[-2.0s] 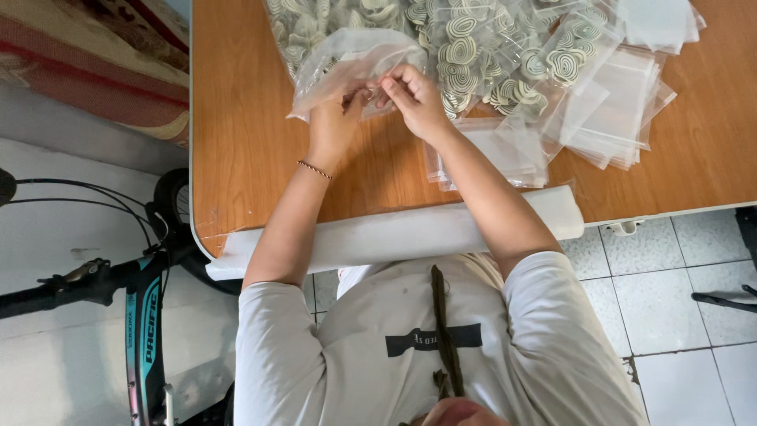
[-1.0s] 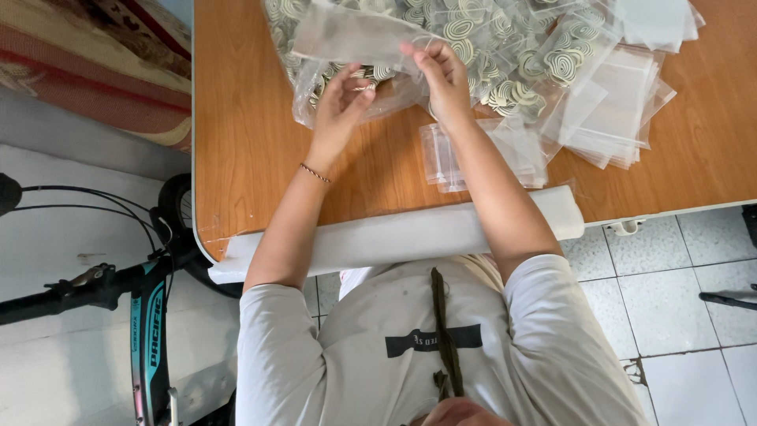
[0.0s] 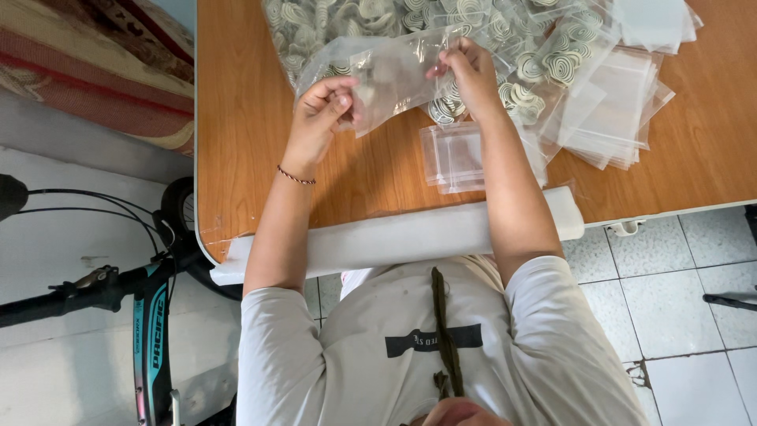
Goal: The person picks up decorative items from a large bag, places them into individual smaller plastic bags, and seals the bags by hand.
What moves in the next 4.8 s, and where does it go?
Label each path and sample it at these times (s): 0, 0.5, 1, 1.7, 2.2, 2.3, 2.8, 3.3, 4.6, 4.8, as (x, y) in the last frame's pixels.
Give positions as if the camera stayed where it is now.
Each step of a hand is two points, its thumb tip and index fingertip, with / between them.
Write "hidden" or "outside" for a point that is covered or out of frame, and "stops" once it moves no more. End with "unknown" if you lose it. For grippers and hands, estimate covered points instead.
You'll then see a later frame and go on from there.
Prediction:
small clear zip bag: (400, 77) (399, 79) (382, 68) (376, 65) (378, 61) (379, 62) (378, 61) (374, 69) (372, 78) (368, 76)
left hand: (348, 96)/(356, 83) (352, 95)/(346, 88) (326, 80)/(328, 77) (327, 75)/(322, 78) (329, 77)/(322, 66) (331, 77)/(325, 72) (312, 73)/(321, 68) (323, 77)/(318, 79) (324, 82)/(316, 84) (316, 74)/(312, 75)
right hand: (444, 53)/(448, 67) (446, 53)/(448, 64) (441, 52)/(459, 72) (436, 57)/(443, 74) (442, 57)/(434, 60) (443, 53)/(440, 67) (440, 59)/(419, 65) (437, 75)/(419, 82) (430, 88)/(421, 89) (429, 89)/(421, 86)

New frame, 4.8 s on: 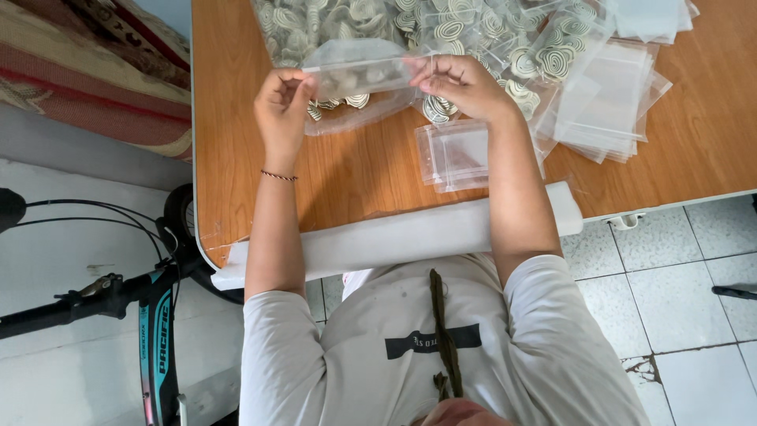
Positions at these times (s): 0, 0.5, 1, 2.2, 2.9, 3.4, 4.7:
small clear zip bag: (361, 78) (361, 74) (361, 67) (343, 121) (347, 119) (349, 120) (342, 157)
left hand: (309, 78)/(305, 79) (317, 79)/(307, 80) (304, 77)/(300, 79) (386, 131)/(368, 81) (352, 106)/(365, 85) (357, 98)/(366, 90) (387, 174)/(371, 117)
right hand: (422, 89)/(414, 86) (418, 88)/(409, 86) (417, 80)/(400, 59) (397, 87)/(376, 96) (377, 108)/(370, 102) (379, 114)/(369, 100) (392, 124)/(398, 123)

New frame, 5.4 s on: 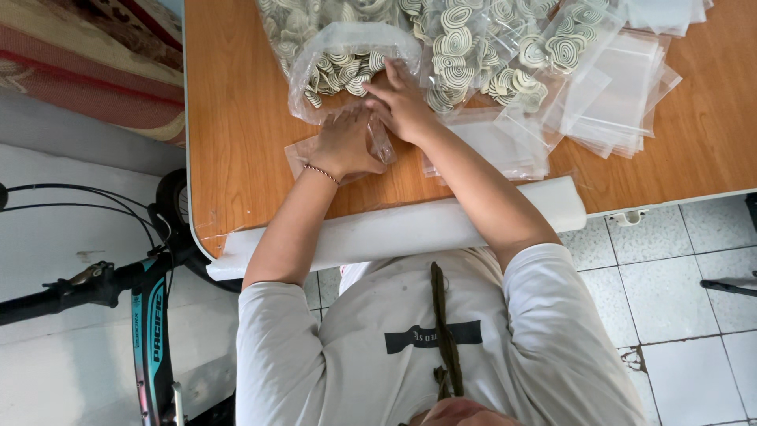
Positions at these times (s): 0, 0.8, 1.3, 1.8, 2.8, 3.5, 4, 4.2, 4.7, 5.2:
small clear zip bag: (341, 150) (340, 150) (338, 149) (339, 148) (340, 123) (341, 122) (340, 139) stops
striped spiral piece: hidden hidden hidden hidden (389, 79) (372, 104) hidden hidden hidden hidden
left hand: (384, 170)/(370, 107) (383, 173)/(373, 105) (381, 172)/(373, 101) (386, 173)/(370, 110) (376, 124)/(360, 82) (375, 122)/(365, 87) (386, 151)/(369, 101) (387, 152)/(366, 99) stops
right hand: (367, 102)/(362, 84) (374, 101)/(370, 66) (385, 105)/(365, 71) (387, 100)/(376, 84) (399, 72)/(391, 61) (386, 85)/(381, 84) (369, 94)/(389, 57) (363, 90)/(390, 58) (360, 90)/(381, 56) (360, 90)/(370, 57)

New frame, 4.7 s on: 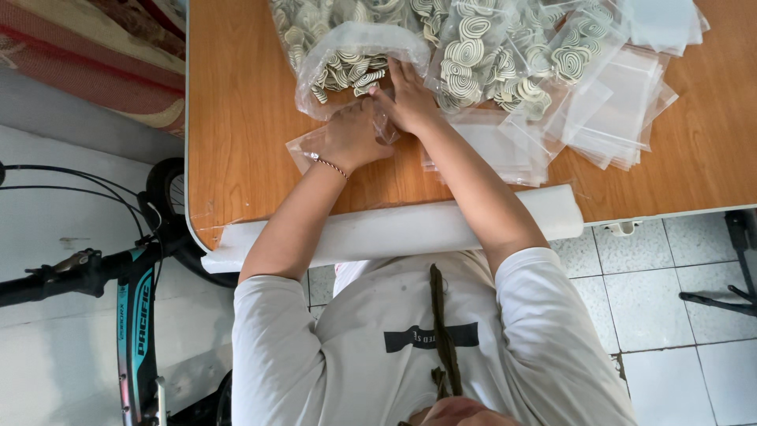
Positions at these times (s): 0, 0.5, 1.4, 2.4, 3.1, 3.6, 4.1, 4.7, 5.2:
small clear zip bag: (343, 138) (342, 138) (342, 138) (351, 107) (364, 95) (335, 90) (339, 89) (338, 97) (338, 89)
striped spiral piece: hidden hidden hidden (409, 57) (390, 84) (334, 71) (342, 94) (342, 103) (343, 87)
left hand: (393, 151)/(372, 99) (391, 151)/(371, 99) (390, 153)/(373, 106) (388, 113)/(370, 71) (397, 110)/(372, 62) (337, 74)/(303, 33) (350, 62)/(296, 43) (344, 62)/(291, 42) (320, 67)/(267, 44)
right hand: (369, 87)/(391, 56) (370, 87)/(380, 56) (372, 91)/(382, 73) (416, 61)/(422, 45) (408, 65)/(398, 59) (416, 71)/(403, 61) (384, 96)/(383, 74) (380, 104)/(380, 101) (375, 140)/(375, 110)

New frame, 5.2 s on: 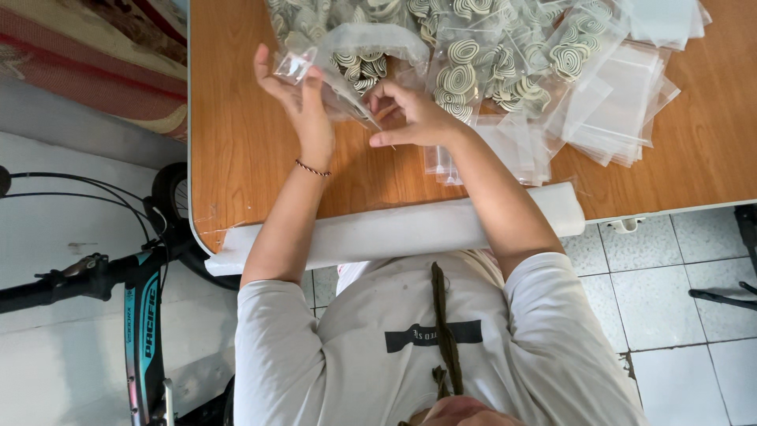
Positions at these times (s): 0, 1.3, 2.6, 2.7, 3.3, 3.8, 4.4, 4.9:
small clear zip bag: (335, 92) (359, 66) (381, 62) (382, 62) (387, 66) (398, 100) (395, 61) (406, 39)
striped spiral piece: (355, 104) (386, 84) (400, 58) (401, 58) (407, 66) hidden hidden (396, 81)
striped spiral piece: (339, 90) (360, 83) (377, 54) (378, 53) (381, 58) hidden hidden hidden
left hand: (316, 71)/(264, 50) (289, 49)/(304, 59) (353, 87)/(344, 92) (353, 89)/(345, 93) (347, 95)/(327, 102) (366, 124)/(381, 95) (366, 84)/(330, 37) (426, 119)/(367, 35)
right hand: (372, 142)/(373, 112) (414, 81)/(430, 79) (436, 55)/(432, 48) (438, 54)/(435, 48) (449, 72)/(446, 65) (413, 139)/(408, 30) (408, 106)/(401, 45) (397, 77)/(397, 10)

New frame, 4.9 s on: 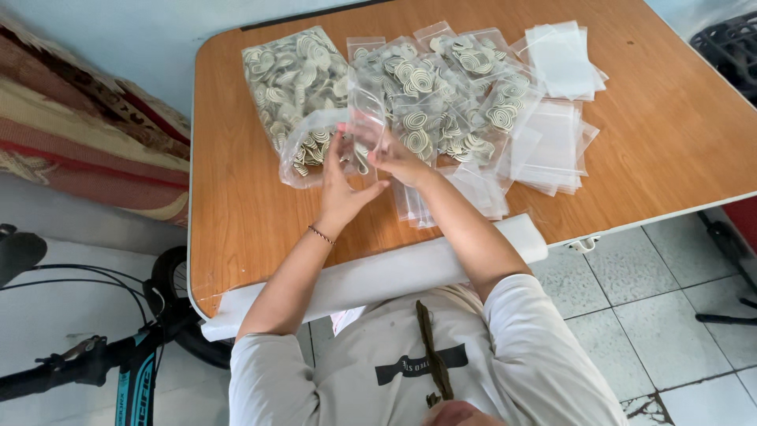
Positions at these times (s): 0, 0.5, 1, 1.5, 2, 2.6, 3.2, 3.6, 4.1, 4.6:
small clear zip bag: (364, 130) (361, 140) (356, 136) (384, 115) (380, 117) (371, 126) (366, 134) (366, 137) stops
striped spiral piece: (361, 160) (343, 151) (347, 153) (352, 124) (348, 127) (347, 133) (343, 141) (346, 142) (345, 147) (348, 148)
left hand: (388, 185)/(335, 131) (354, 173)/(325, 130) (338, 164)/(325, 131) (333, 159)/(317, 132) (336, 158)/(323, 136) (333, 158)/(324, 140) (334, 158)/(327, 150) (328, 156)/(323, 151) (333, 157)/(330, 155) (332, 158)/(329, 156)
right hand: (360, 156)/(357, 113) (410, 122)/(405, 101) (392, 137)/(393, 134) (422, 114)/(419, 117) (417, 118)/(416, 121) (407, 125)/(409, 130) (406, 134)/(408, 137) (412, 134)/(412, 137) (408, 137)/(405, 139) (412, 138)/(411, 141)

